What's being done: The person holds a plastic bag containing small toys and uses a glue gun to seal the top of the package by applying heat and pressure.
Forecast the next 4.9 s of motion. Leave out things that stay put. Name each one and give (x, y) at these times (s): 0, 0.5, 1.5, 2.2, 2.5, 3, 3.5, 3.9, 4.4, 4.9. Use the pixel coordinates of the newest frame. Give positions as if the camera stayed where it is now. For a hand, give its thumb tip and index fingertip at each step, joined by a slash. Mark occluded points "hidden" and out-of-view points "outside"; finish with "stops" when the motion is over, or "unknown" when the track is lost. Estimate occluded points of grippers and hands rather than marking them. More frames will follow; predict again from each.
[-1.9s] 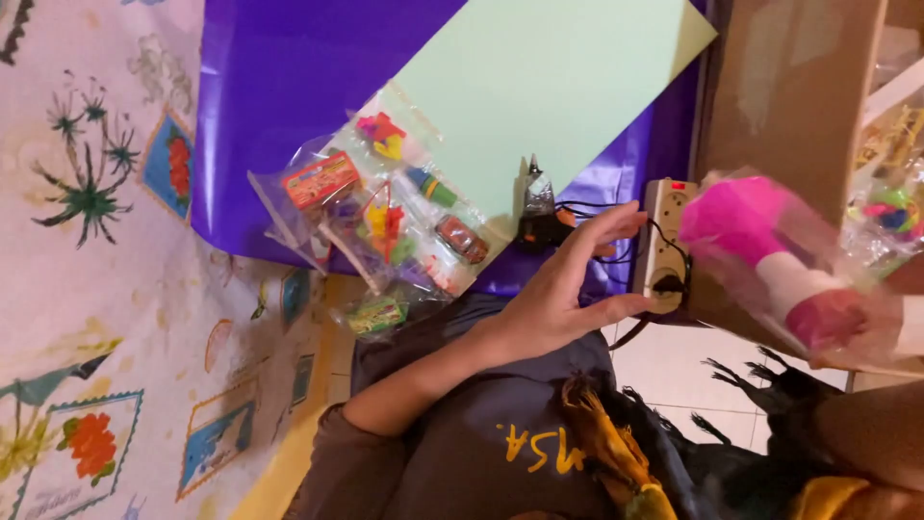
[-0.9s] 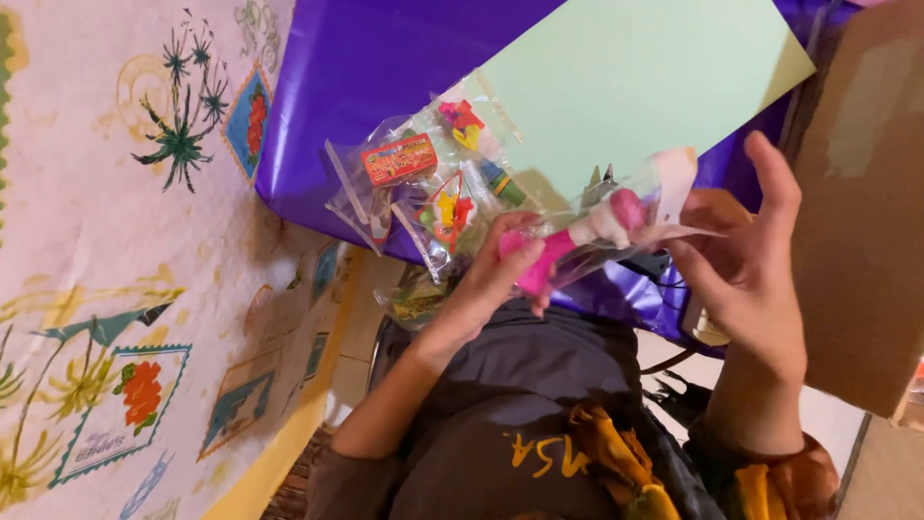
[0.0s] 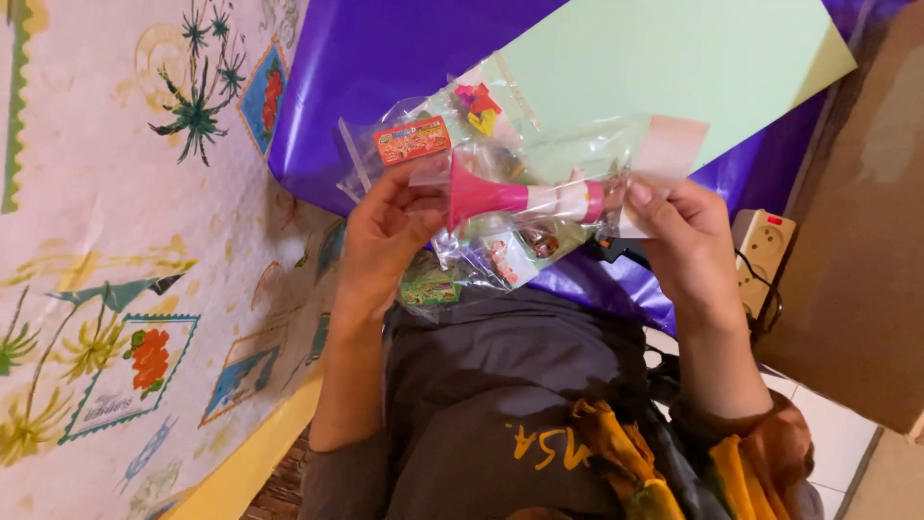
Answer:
pink toy trumpet in clear plastic bag: (531, 196) (546, 135) (480, 185) (496, 162) (475, 165) (476, 205) (487, 199) (501, 194) (520, 169) (523, 174)
black hot glue gun: (615, 248) (615, 248) (615, 248) (615, 248) (615, 248) (615, 248) (615, 248) (615, 248) (615, 248) (673, 213)
left hand: (444, 215)/(433, 166) (355, 180)/(359, 175) (389, 167)/(401, 178) (419, 168)/(430, 179) (401, 169)/(414, 183) (434, 182)/(445, 196) (439, 170)/(450, 166) (493, 175)/(511, 157) (537, 176)/(520, 151) (538, 183)/(520, 159)
right hand: (635, 189)/(620, 192) (653, 149)/(626, 167) (587, 161)/(585, 130) (488, 252)/(487, 256) (526, 245)/(515, 253) (533, 199)/(510, 166) (539, 212)/(531, 159) (537, 214)/(531, 164) (564, 221)/(558, 164) (643, 290)/(654, 232)

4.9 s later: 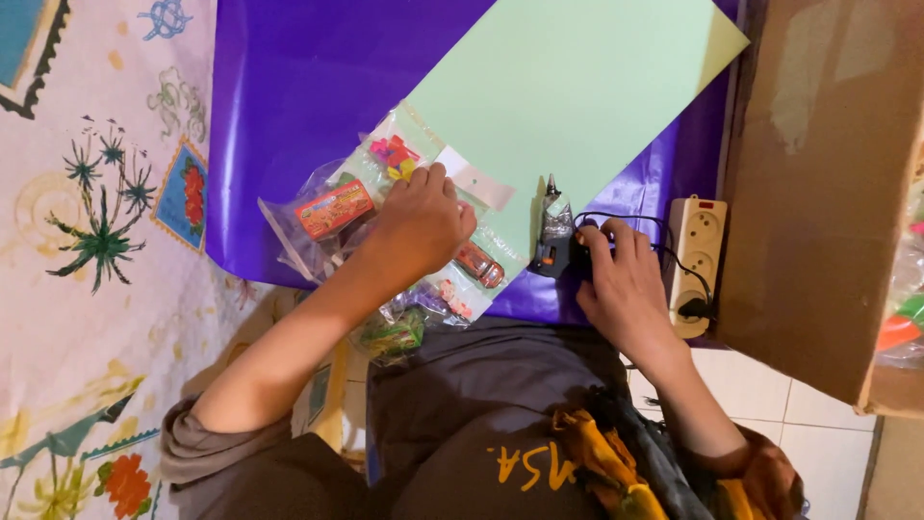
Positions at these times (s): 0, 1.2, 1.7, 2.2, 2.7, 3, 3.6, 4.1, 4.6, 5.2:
pink toy trumpet in clear plastic bag: (450, 202) (458, 218) (461, 215) (463, 220) stops
black hot glue gun: (554, 235) (529, 172) (525, 171) (523, 178) (529, 171) (524, 175) (525, 175) (525, 177) (525, 180) (534, 185)
left hand: (465, 209)/(445, 189) (473, 230)/(453, 217) (480, 225)/(474, 179) (482, 232)/(477, 186) (481, 235)/(465, 195) stops
right hand: (591, 288)/(585, 233) (506, 199)/(511, 188) (508, 214)/(513, 189) (495, 224)/(500, 192) (517, 193)/(527, 220) (515, 203)/(527, 224) (517, 202)/(532, 222) (516, 203)/(534, 224) (512, 201)/(534, 226) (523, 204)/(545, 226)

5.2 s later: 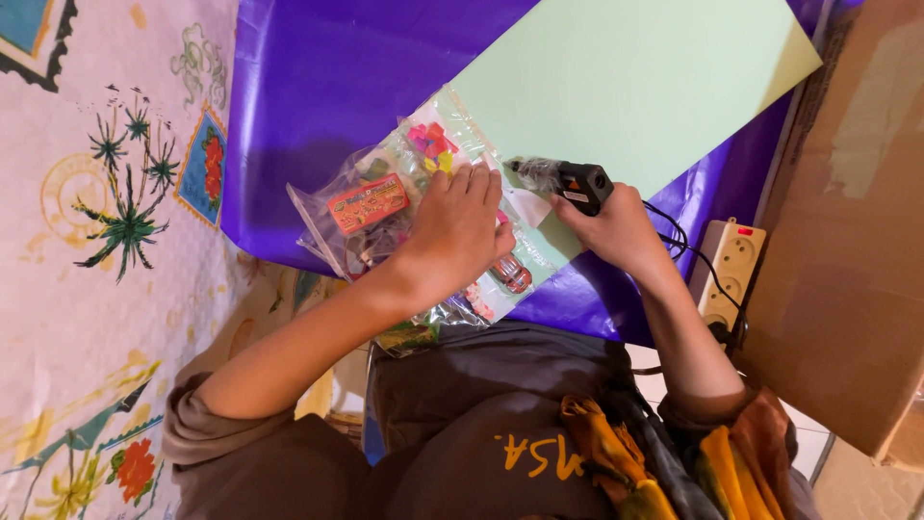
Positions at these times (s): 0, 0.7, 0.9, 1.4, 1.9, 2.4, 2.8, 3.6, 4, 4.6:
pink toy trumpet in clear plastic bag: (494, 212) (490, 205) (492, 203) (493, 200) (492, 200) (493, 201) (486, 209) (504, 288) stops
black hot glue gun: (567, 178) (642, 185) (634, 185) (629, 182) (629, 179) (646, 189) (659, 207) (655, 247) (605, 243) (595, 244)
left hand: (508, 224)/(495, 175) (501, 221)/(496, 166) (500, 220)/(495, 164) (501, 214)/(489, 163) (503, 208)/(488, 162) (507, 210)/(488, 164) (512, 211)/(491, 159) (657, 292)/(619, 195) (638, 289)/(584, 199) (635, 281)/(554, 213)
right hand: (555, 198)/(575, 224) (623, 215)/(596, 224) (617, 212)/(593, 222) (611, 211)/(589, 220) (611, 207)/(587, 218) (643, 219)/(611, 233) (681, 232)/(645, 256) (652, 284)/(612, 296) (597, 263)/(573, 255) (685, 278)/(686, 253)

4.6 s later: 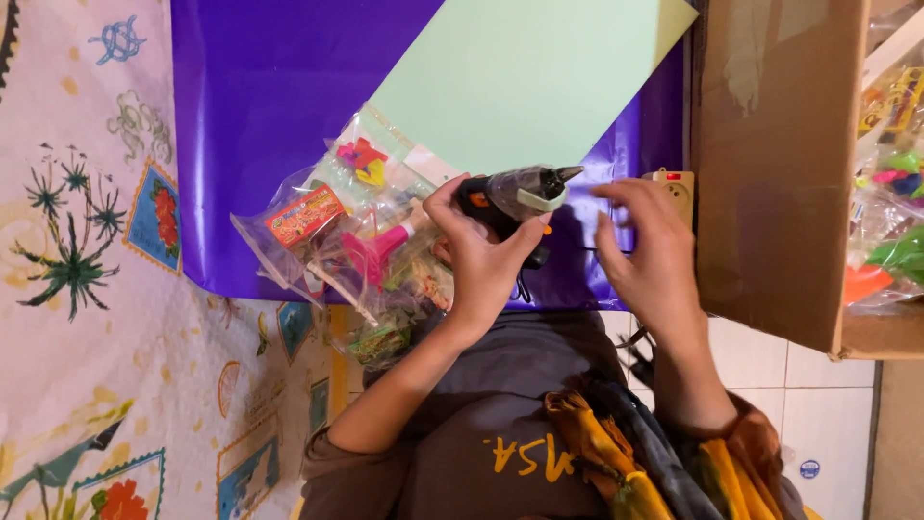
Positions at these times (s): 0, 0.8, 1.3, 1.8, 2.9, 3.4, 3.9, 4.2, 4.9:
black hot glue gun: (508, 198) (518, 210) (532, 222) (526, 219) (507, 242) stops
black power plug with cord: (668, 277) (664, 287) (636, 288) (645, 291) (637, 192) stops
left hand: (547, 220)/(470, 181) (549, 234)/(482, 193) (552, 247)/(489, 201) (551, 241)/(486, 197) (531, 246)/(448, 214) (538, 246)/(454, 217) (533, 249)/(456, 217) (533, 252)/(455, 216) (525, 252)/(455, 215)
right hand: (599, 213)/(591, 189) (655, 300)/(679, 291) (631, 277)/(639, 300) (626, 275)/(629, 308) (604, 244)/(582, 222) (601, 246)/(578, 226) (604, 250)/(578, 228) stops

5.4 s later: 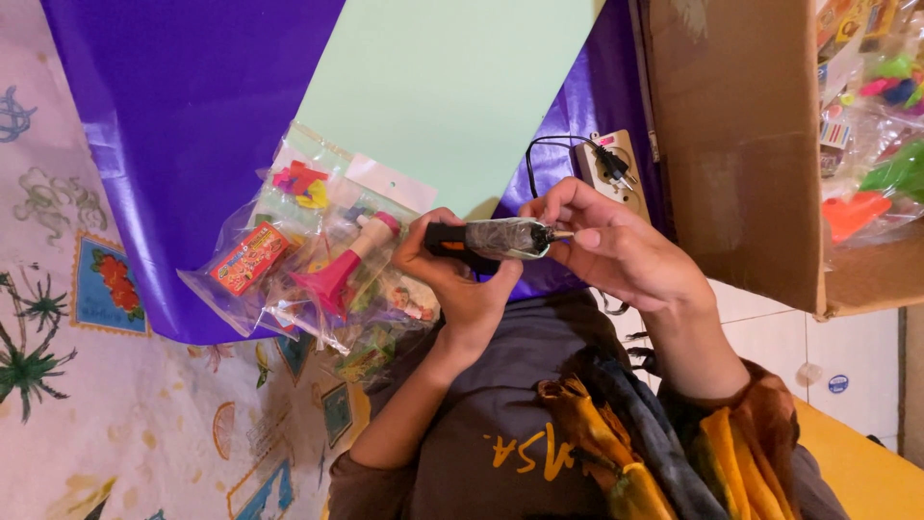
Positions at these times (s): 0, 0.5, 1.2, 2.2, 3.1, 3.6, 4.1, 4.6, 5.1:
black hot glue gun: (487, 240) (486, 241) (488, 238) (494, 227) (497, 229) (493, 225) (498, 230) (500, 229) (494, 220)
left hand: (506, 242)/(426, 221) (510, 244)/(425, 221) (506, 244)/(431, 216) (522, 243)/(460, 189) (524, 244)/(460, 188) (517, 236)/(444, 185) (522, 244)/(451, 193) stops
right hand: (578, 238)/(549, 217) (576, 240)/(548, 220) (575, 245)/(552, 221) (542, 257)/(548, 219) (565, 260)/(549, 223) (563, 250)/(590, 214) (555, 248)/(587, 216) (561, 244)/(587, 214) (569, 241)/(593, 231)

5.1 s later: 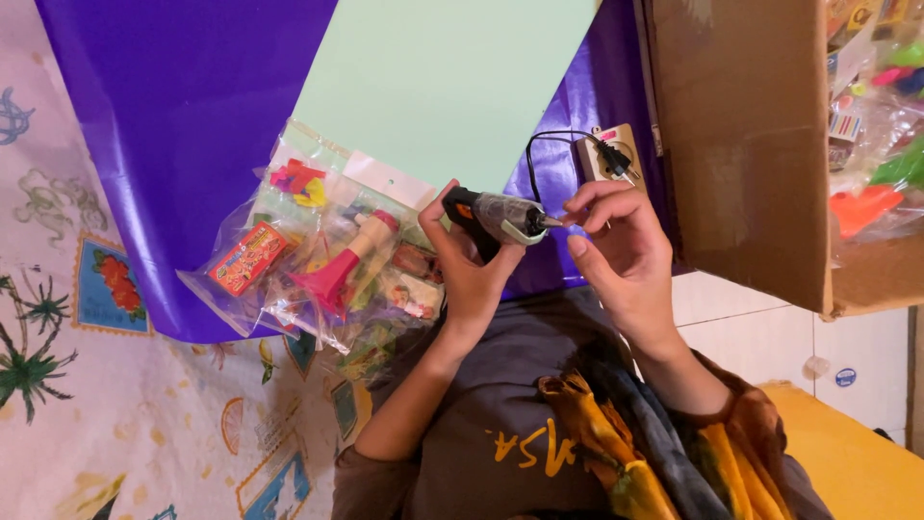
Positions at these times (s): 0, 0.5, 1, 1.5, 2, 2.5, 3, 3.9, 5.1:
pink toy trumpet in clear plastic bag: (349, 256) (349, 256) (349, 256) (349, 256) (349, 256) (349, 256) (349, 256) (349, 256) (355, 234)
black hot glue gun: (494, 215) (498, 215) (488, 218) (489, 224) (490, 224) (492, 225) (493, 225) (516, 218) (523, 149)
left hand: (520, 231)/(455, 183) (519, 237)/(458, 190) (511, 234)/(442, 190) (508, 236)/(433, 191) (515, 240)/(435, 194) (518, 240)/(438, 194) (515, 238)/(438, 194) (528, 242)/(493, 172) (419, 183)/(401, 177)
right hand: (570, 236)/(595, 226) (537, 244)/(561, 227) (567, 233)/(572, 225) (566, 238)/(563, 224) (573, 239)/(563, 228) (574, 237)/(565, 228) (574, 235)/(566, 226) (548, 213)/(524, 214) (510, 182)/(503, 176)

